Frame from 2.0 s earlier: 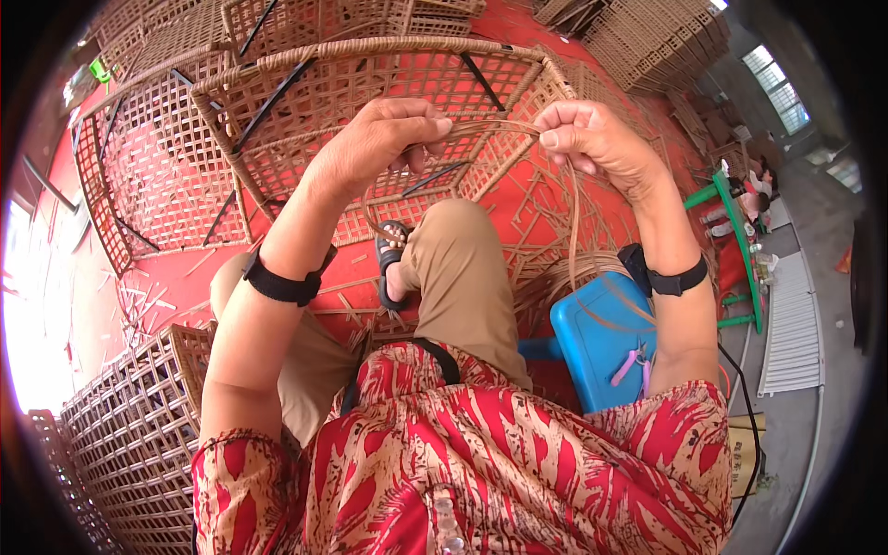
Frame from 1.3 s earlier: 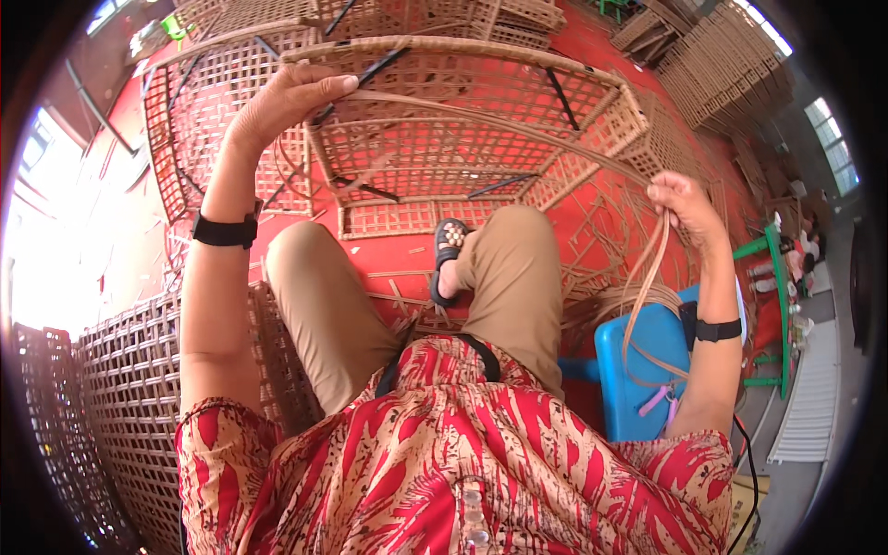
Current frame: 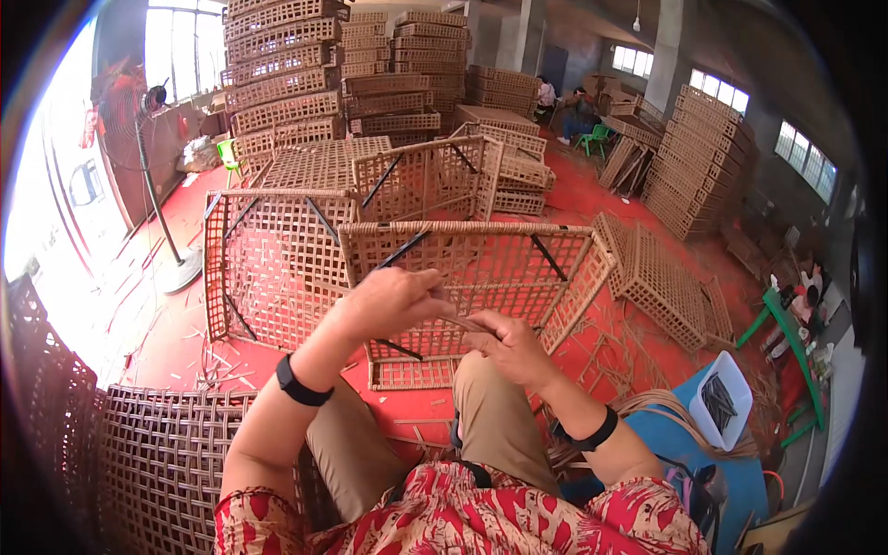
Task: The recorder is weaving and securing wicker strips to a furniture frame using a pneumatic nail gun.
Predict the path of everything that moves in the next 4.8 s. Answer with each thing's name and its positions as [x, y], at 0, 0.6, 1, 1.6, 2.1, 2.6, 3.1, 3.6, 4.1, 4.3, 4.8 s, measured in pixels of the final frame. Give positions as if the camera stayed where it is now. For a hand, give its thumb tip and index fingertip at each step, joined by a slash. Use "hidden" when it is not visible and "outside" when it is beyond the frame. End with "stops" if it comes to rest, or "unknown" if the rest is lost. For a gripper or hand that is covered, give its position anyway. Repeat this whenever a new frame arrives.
bunch of tan wicker strips: [466, 323] [466, 332] [477, 314] [480, 338] [462, 345] [472, 323] [522, 298] [512, 269] [515, 335] [514, 351] hidden
woven wicker lattice furniture frame: [472, 284] [472, 284] [472, 284] [472, 284] [472, 284] [472, 284] [481, 278] [486, 281] [551, 310] [550, 322] [561, 357]
left hand: [447, 308]/[430, 297] [416, 301]/[404, 304] [459, 295]/[454, 289] [457, 297]/[454, 272] [446, 313]/[448, 298] [463, 302]/[457, 296] [461, 222]/[455, 221] [503, 228]/[502, 225] [537, 296]/[537, 294] [544, 309]/[538, 316] [552, 338]/[541, 336]
right hand: [465, 335]/[463, 329] [488, 372]/[486, 365] [474, 334]/[472, 328] [494, 339]/[476, 345] [471, 360]/[454, 364] [476, 340]/[470, 338] [515, 297]/[513, 291] [506, 268]/[504, 264] [524, 313]/[522, 310] [532, 328]/[531, 325] [539, 364]/[537, 355]

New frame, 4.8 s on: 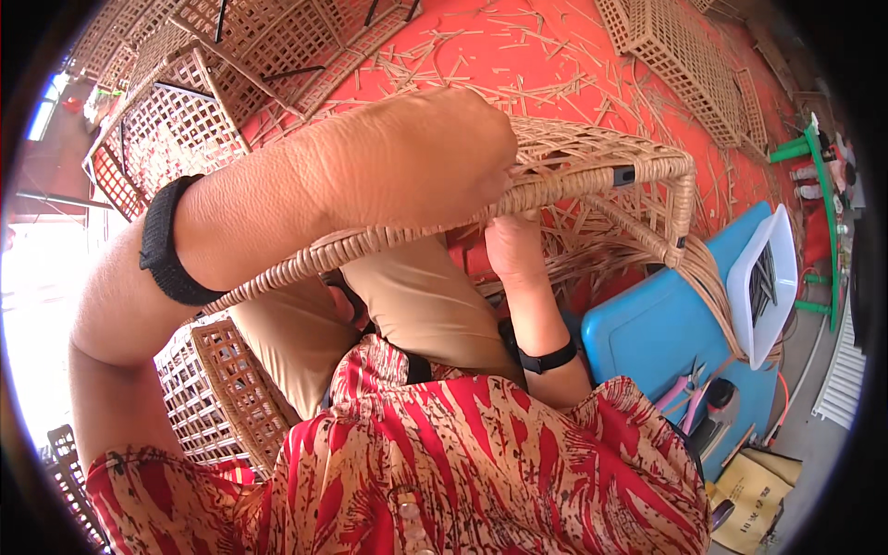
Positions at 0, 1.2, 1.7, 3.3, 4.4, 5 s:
left hand: [480, 179]/[461, 170] [483, 176]/[507, 160] [483, 177]/[505, 161] [473, 177]/[496, 153] [465, 185]/[488, 162] [468, 183]/[492, 156]
right hand: [488, 193]/[485, 171] [482, 203]/[479, 196] [486, 203]/[481, 200] [482, 200]/[482, 193] [475, 189]/[475, 164] [478, 181]/[477, 162]

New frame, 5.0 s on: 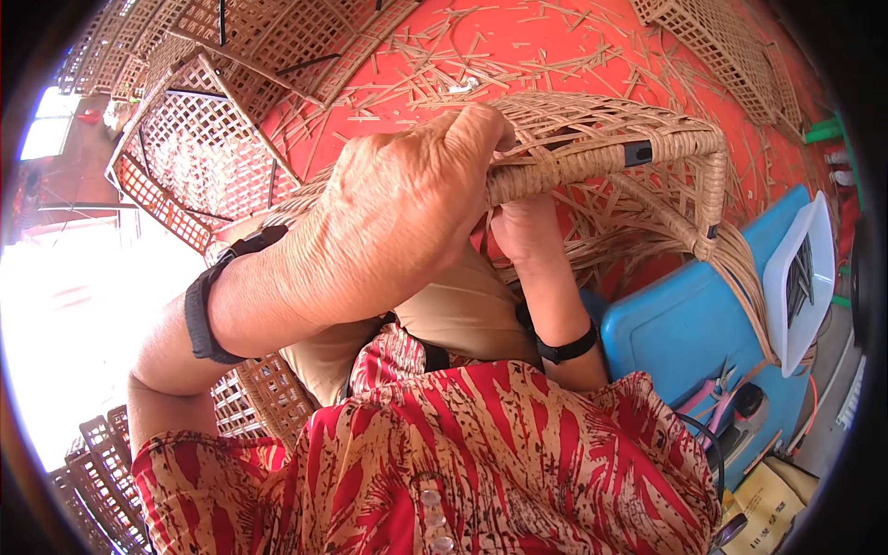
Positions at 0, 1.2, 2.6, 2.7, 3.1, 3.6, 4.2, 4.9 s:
bunch of tan wicker strips: [486, 236] [495, 234] hidden hidden [494, 216] [499, 217] [500, 214] hidden
woven wicker lattice furniture frame: [524, 155] [531, 146] [511, 159] [509, 159] [507, 166] [506, 165] [512, 164] [519, 154]
left hand: [457, 172]/[482, 139] [465, 155]/[505, 112] [446, 165]/[470, 145] [449, 164]/[473, 143] [461, 160]/[480, 139] [466, 159]/[481, 137] [469, 167]/[478, 139] [473, 171]/[483, 144]
right hand: [483, 165]/[482, 143] [488, 174]/[488, 169] [499, 175]/[505, 164] [500, 176]/[508, 163] [504, 184]/[524, 144] [504, 181]/[521, 144] [509, 181]/[529, 143] [492, 190]/[500, 150]

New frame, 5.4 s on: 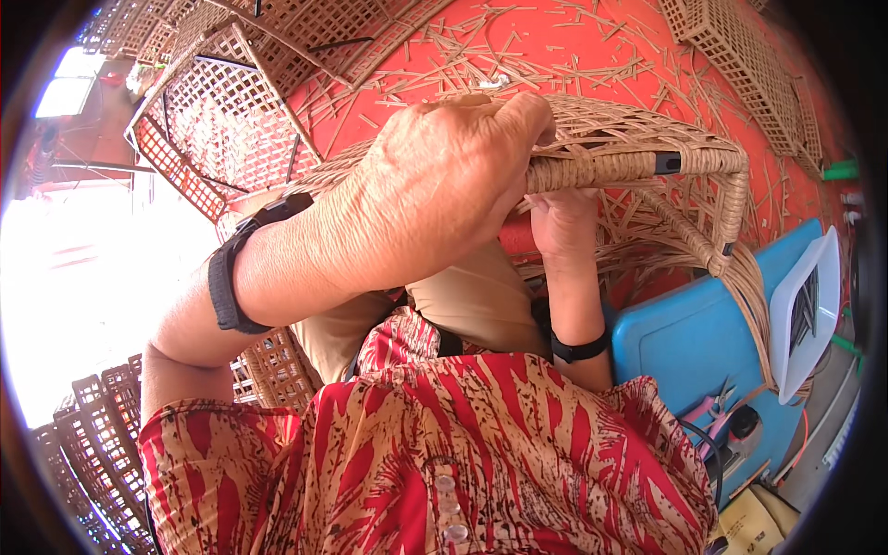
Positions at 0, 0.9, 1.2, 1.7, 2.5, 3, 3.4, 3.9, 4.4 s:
bunch of tan wicker strips: hidden [514, 212] [510, 214] [511, 210] [514, 210] [507, 217] [517, 227] [510, 228] [614, 160]
woven wicker lattice furniture frame: [555, 153] [551, 153] [550, 152] [556, 151] [570, 146] [550, 149] [542, 154] [527, 154] [490, 162]
left hand: [512, 156]/[525, 134] [505, 154]/[521, 132] [503, 154]/[519, 130] [502, 153]/[528, 128] [515, 132]/[537, 102] [506, 140]/[512, 116] [491, 132]/[505, 112] [494, 187]/[513, 133] [538, 137]/[541, 126]
right hand: [533, 176]/[545, 140] [528, 182]/[537, 151] [522, 176]/[531, 156] [512, 170]/[524, 155] [517, 163]/[519, 144] [509, 170]/[517, 159] [514, 183]/[516, 154] [522, 167]/[521, 145] [558, 138]/[549, 127]

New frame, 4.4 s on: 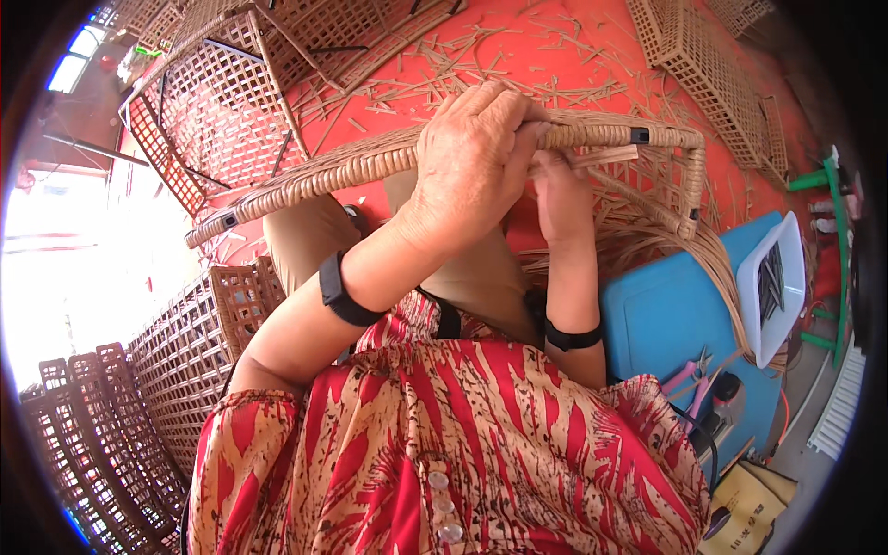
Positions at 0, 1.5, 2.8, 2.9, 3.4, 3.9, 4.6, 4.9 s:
bunch of tan wicker strips: [590, 158] [470, 274] [467, 272] [459, 267] [444, 251] [437, 250] [427, 250] [432, 243]
woven wicker lattice furniture frame: [486, 150] [415, 176] [438, 186] [435, 183] [449, 168] [446, 167] [437, 162] [433, 162]
left hand: [529, 129]/[532, 120] [379, 224]/[384, 180] [372, 215]/[372, 203] [369, 205]/[366, 195] [362, 183]/[366, 176] [361, 186]/[371, 175] [366, 180]/[382, 167] [364, 187]/[379, 170]
right hand: [540, 139]/[533, 129] [453, 216]/[439, 225] [442, 225]/[429, 219] [432, 212]/[418, 211] [420, 197]/[409, 192] [421, 199]/[413, 187] [409, 192]/[401, 182] [418, 189]/[410, 179]

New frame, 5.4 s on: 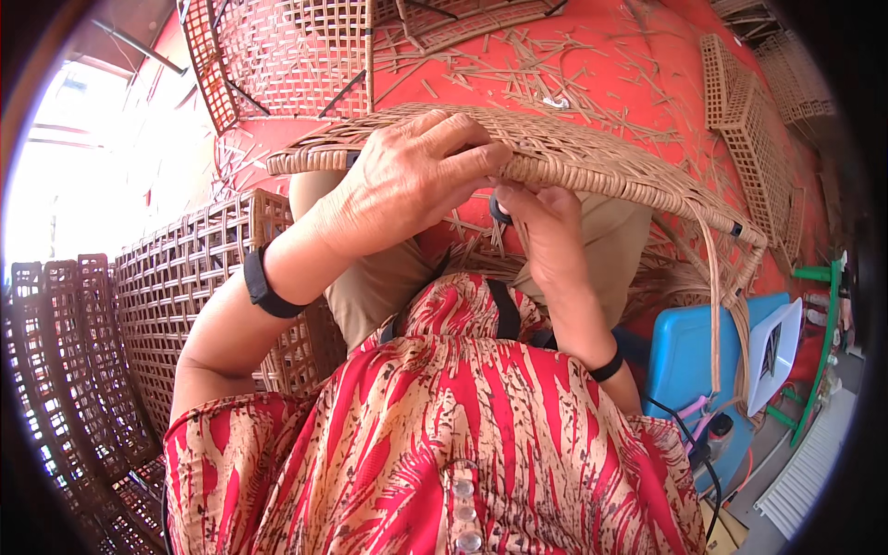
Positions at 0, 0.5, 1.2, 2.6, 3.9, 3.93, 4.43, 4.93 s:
bunch of tan wicker strips: [524, 236] [564, 188] [589, 249] [595, 310] [573, 275] [572, 275] [566, 273] [560, 248]
woven wicker lattice furniture frame: [527, 150] [567, 123] [585, 147] [584, 172] [601, 156] [598, 155] [593, 152] [604, 154]
left hand: [475, 184]/[504, 152] [531, 105]/[548, 81] [561, 203]/[582, 173] [594, 257]/[609, 219] [576, 236]/[607, 201] [576, 237]/[607, 201] [572, 236]/[596, 203] [556, 236]/[597, 203]
right hand: [509, 178]/[503, 157] [610, 89]/[591, 96] [646, 165]/[624, 153] [589, 326]/[607, 318] [586, 214]/[585, 194] [585, 214]/[584, 195] [580, 213]/[577, 192] [569, 207]/[571, 187]

